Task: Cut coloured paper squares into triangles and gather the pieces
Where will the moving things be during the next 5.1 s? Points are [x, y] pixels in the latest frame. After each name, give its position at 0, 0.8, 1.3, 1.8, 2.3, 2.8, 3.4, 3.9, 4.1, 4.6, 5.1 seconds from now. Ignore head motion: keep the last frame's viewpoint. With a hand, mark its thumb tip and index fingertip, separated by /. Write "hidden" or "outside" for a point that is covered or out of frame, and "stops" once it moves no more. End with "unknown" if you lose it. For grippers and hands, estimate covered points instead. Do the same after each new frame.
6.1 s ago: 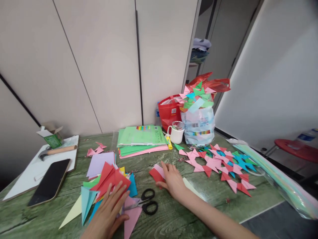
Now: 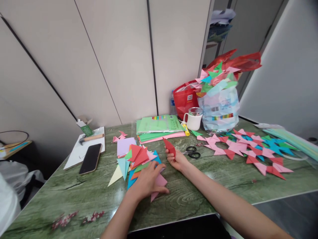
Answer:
stack of red paper triangles: [169, 147] [163, 158] [163, 162] [161, 165] [166, 157] [166, 155] [160, 162] [161, 162] [161, 162] [166, 153] [166, 153]
large pink paper triangle: [160, 184] [152, 161] [152, 162] [151, 164] [156, 153] [160, 151] hidden hidden hidden hidden hidden
left hand: [168, 194]/[168, 169] [148, 162]/[149, 149] [151, 169]/[157, 158] [147, 160]/[141, 148] [146, 157]/[143, 150] [140, 156]/[143, 158] [147, 159]/[148, 156] [153, 161]/[154, 158] [152, 160]/[153, 161] [142, 155]/[142, 151] [143, 156]/[142, 152]
right hand: [168, 146]/[164, 145] [161, 151]/[160, 152] [161, 152]/[158, 153] [157, 158]/[159, 157] [163, 148]/[162, 150] [162, 151]/[161, 151] [160, 154]/[158, 153] [160, 155]/[158, 148] [160, 155]/[158, 152] [164, 147]/[163, 147] [164, 147]/[163, 147]

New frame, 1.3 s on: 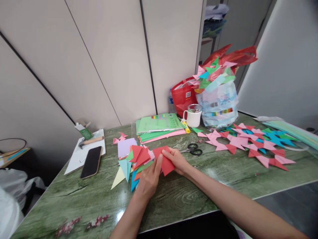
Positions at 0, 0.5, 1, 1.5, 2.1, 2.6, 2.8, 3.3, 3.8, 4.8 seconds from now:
stack of red paper triangles: [165, 161] [163, 164] [168, 156] [168, 154] [162, 162] [163, 161] [163, 162] [167, 152] [168, 152] [164, 163]
large pink paper triangle: [154, 162] [154, 164] [157, 152] [162, 150] hidden hidden hidden hidden hidden hidden
left hand: [154, 169]/[159, 158] [149, 160]/[142, 148] [148, 157]/[144, 150] [142, 157]/[145, 158] [149, 159]/[150, 157] [155, 161]/[156, 158] [154, 160]/[155, 161] [143, 156]/[143, 152] [145, 156]/[143, 153] [151, 162]/[155, 158]
right hand: [162, 151]/[160, 153] [159, 158]/[161, 157] [165, 147]/[164, 150] [164, 150]/[162, 150] [162, 154]/[159, 153] [161, 154]/[160, 147] [162, 154]/[160, 152] [165, 146]/[164, 146] [165, 146]/[164, 146] [162, 153]/[158, 154]

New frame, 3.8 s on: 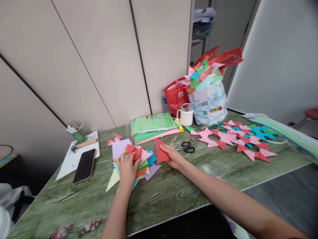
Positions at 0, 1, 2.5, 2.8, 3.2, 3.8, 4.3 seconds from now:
stack of red paper triangles: [162, 151] [158, 163] [164, 155] [163, 156] [159, 158] [162, 151] [162, 155]
red paper triangle: [130, 149] [130, 149] [140, 148] [148, 155] [150, 159] hidden hidden
left hand: [139, 157]/[138, 154] [146, 162]/[149, 158] [138, 157]/[139, 152] [143, 160]/[146, 157] [150, 164]/[152, 154] [143, 164]/[139, 149] [140, 158]/[142, 158]
right hand: [159, 146]/[158, 146] [156, 153]/[152, 154] [160, 147]/[156, 147] [159, 149]/[156, 150] [157, 151]/[155, 151] [159, 147]/[158, 147] [159, 147]/[157, 149]

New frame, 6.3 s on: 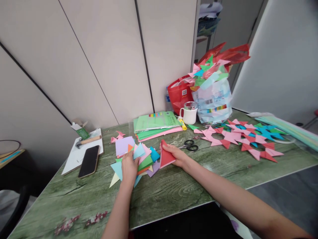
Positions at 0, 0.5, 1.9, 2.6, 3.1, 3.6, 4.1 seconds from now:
light blue paper triangle: [139, 151] [135, 149] [160, 146] [162, 151] [163, 148] [163, 146] hidden
pink paper triangle: [146, 153] [146, 153] [145, 151] [152, 151] [157, 156] [160, 148] [160, 147]
left hand: [137, 157]/[136, 152] [135, 155]/[132, 150] [146, 155]/[142, 146] [145, 155]/[147, 153] [154, 160]/[153, 151] [135, 154]/[130, 152] [129, 152]/[130, 152]

